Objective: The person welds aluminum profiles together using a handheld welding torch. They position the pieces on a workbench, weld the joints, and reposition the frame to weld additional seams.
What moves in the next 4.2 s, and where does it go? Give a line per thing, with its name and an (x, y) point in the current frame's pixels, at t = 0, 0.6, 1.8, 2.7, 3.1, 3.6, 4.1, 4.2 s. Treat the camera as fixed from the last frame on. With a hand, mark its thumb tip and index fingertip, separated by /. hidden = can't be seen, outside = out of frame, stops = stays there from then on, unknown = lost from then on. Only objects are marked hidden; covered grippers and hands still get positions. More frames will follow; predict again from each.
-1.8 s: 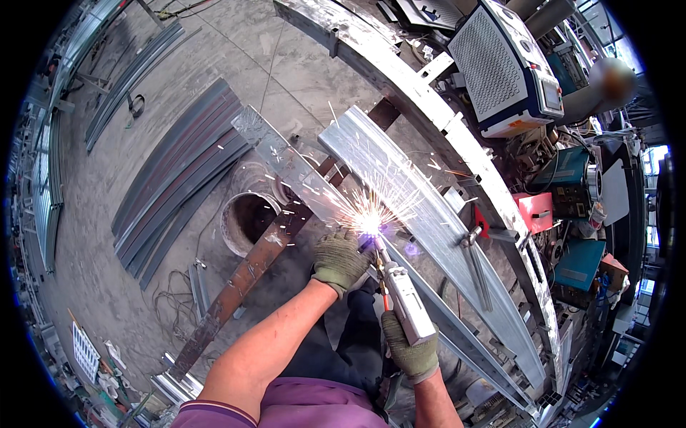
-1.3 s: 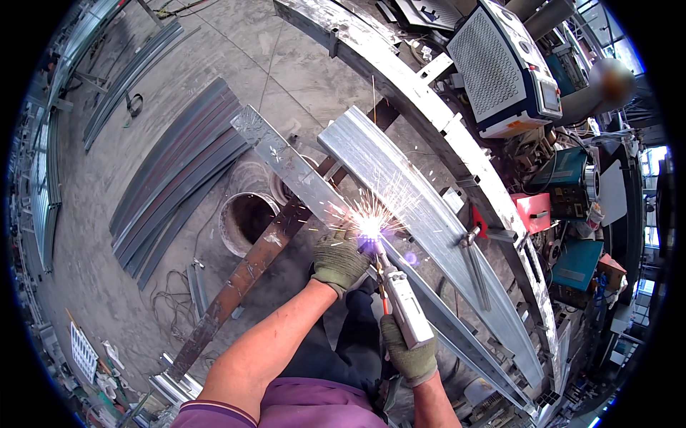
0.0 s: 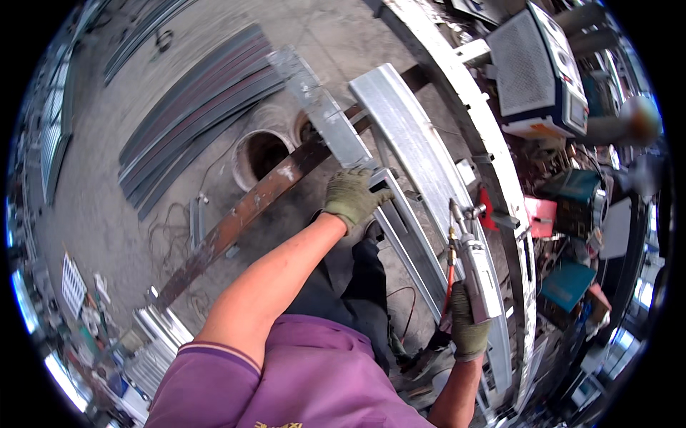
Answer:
handheld laser welding torch: (476, 273) (519, 261) (454, 197) (454, 154) (456, 161) (447, 161) stops
long narrow aluminum profile frame: (416, 257) (410, 242) (419, 254) (418, 254) (419, 250) (422, 253) stops
left hand: (395, 194)/(372, 167) (390, 194)/(364, 165) (385, 186)/(369, 187) (385, 200)/(370, 195) (387, 202)/(372, 197) stops
right hand: (455, 291)/(457, 288) (509, 282)/(509, 276) (465, 232)/(457, 219) (457, 174)/(457, 175) (456, 175)/(458, 176) (411, 202)/(412, 188) (402, 208)/(410, 195) (401, 206)/(411, 198)

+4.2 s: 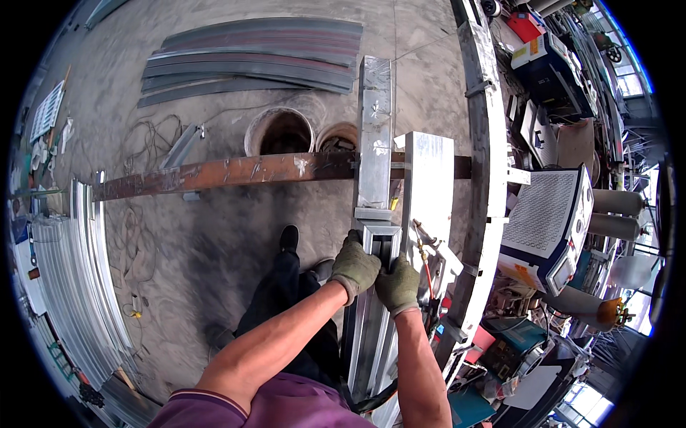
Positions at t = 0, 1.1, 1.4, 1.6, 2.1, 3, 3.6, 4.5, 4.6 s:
left hand: (367, 256)/(357, 236) (366, 259)/(361, 241) (364, 260)/(360, 242) (365, 257)/(359, 246) (364, 254)/(358, 253) (365, 256)/(358, 239) stops

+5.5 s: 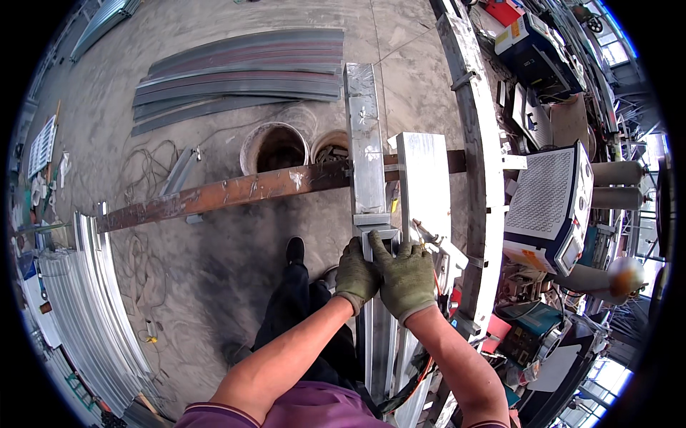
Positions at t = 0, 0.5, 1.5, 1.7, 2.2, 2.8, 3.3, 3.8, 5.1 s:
metal hammer: (440, 312) (440, 312) (428, 313) (434, 319) (426, 292) (394, 263) (396, 252) (391, 255) (490, 270)
long narrow aluminum profile frame: (379, 323) (372, 326) (363, 329) (372, 317) (377, 317) (380, 319) (379, 318) stops
left hand: (378, 257)/(359, 240) (364, 263)/(363, 252) (354, 258)/(350, 257) (364, 258)/(358, 261) (370, 255)/(363, 242) (374, 259)/(357, 240) (375, 258)/(356, 240) (377, 256)/(355, 237) (364, 258)/(362, 252)
right hand: (388, 267)/(373, 234) (399, 297)/(411, 274) (419, 332)/(424, 332) (427, 332)/(428, 333) (425, 314)/(426, 313) (399, 286)/(407, 281) (398, 276)/(407, 269) (394, 277)/(403, 279) (486, 282)/(499, 273)

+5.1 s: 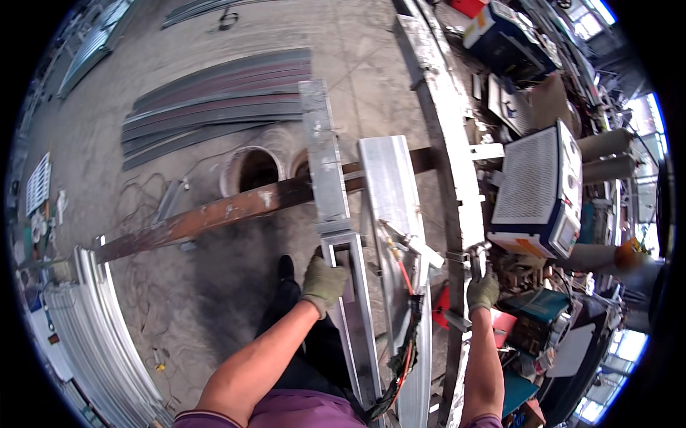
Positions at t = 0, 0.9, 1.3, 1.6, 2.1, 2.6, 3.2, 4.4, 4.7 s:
handheld laser welding torch: (422, 249) (422, 249) (422, 251) (423, 251) (490, 280) (492, 262) (402, 290) stops
left hand: (338, 266)/(336, 260) (347, 265)/(337, 253) (339, 267)/(328, 266) (335, 268)/(325, 262) (332, 267)/(329, 263) (342, 263)/(333, 252) (352, 262)/(337, 253) stops
right hand: (475, 276)/(488, 265) (405, 280)/(415, 259) (413, 277)/(427, 283) (419, 282)/(430, 285) (469, 321)/(465, 301) (460, 301)/(464, 282) (397, 320)/(402, 307) (393, 317)/(397, 303) (393, 317)/(397, 303)

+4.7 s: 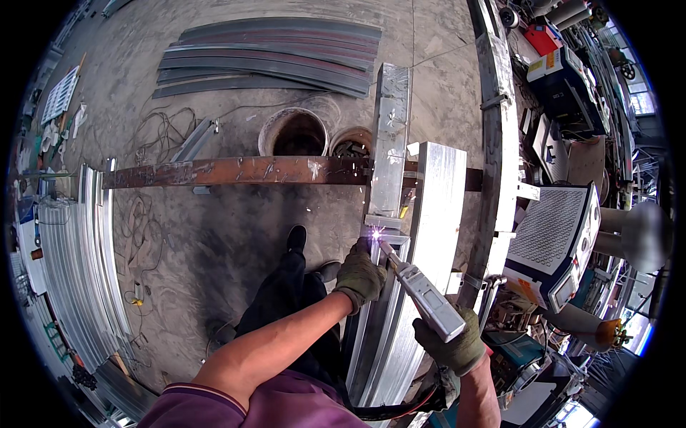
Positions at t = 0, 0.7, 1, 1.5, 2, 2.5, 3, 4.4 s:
handheld laser welding torch: (428, 301) (430, 302) (430, 302) (430, 304) (430, 306) (428, 309) (424, 308) (406, 311)
left hand: (383, 261)/(366, 240) (382, 264)/(366, 244) (380, 263)/(366, 246) (382, 267)/(371, 251) (383, 257)/(369, 242) (381, 257)/(367, 241) (384, 261)/(365, 245) (368, 303)/(356, 275)
right hand: (417, 328)/(425, 315) (419, 328)/(429, 317) (420, 329)/(430, 318) (419, 331)/(431, 320) (419, 332)/(431, 322) (418, 334)/(430, 326) (413, 334)/(428, 327) (393, 332)/(408, 326)

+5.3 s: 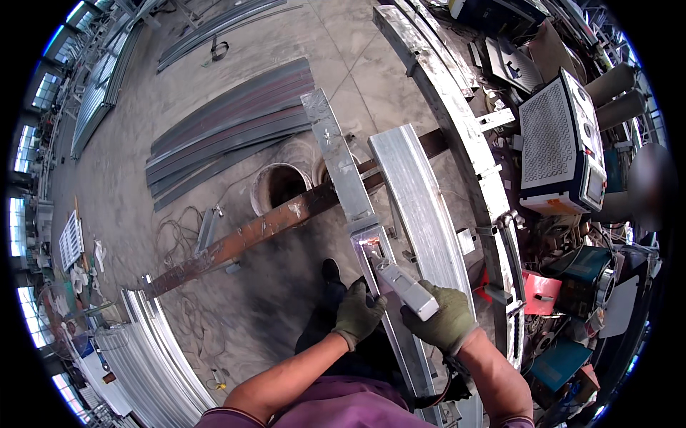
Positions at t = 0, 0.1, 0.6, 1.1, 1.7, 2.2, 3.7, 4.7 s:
handheld laser welding torch: (406, 288) (421, 278) (428, 271) (425, 272) (420, 292) (453, 314) (301, 278) (301, 273)
left hand: (387, 299)/(362, 281) (385, 300)/(365, 282) (384, 299)/(372, 283) (384, 300)/(372, 283) (381, 302)/(365, 284) (419, 366)/(428, 351) (234, 258)/(223, 244) (237, 244)/(223, 237)
right hand: (407, 312)/(417, 296) (411, 309)/(415, 288) (419, 304)/(414, 277) (416, 304)/(413, 276) (411, 316)/(414, 308) (424, 337)/(433, 323) (257, 254)/(278, 254) (257, 251)/(271, 255)

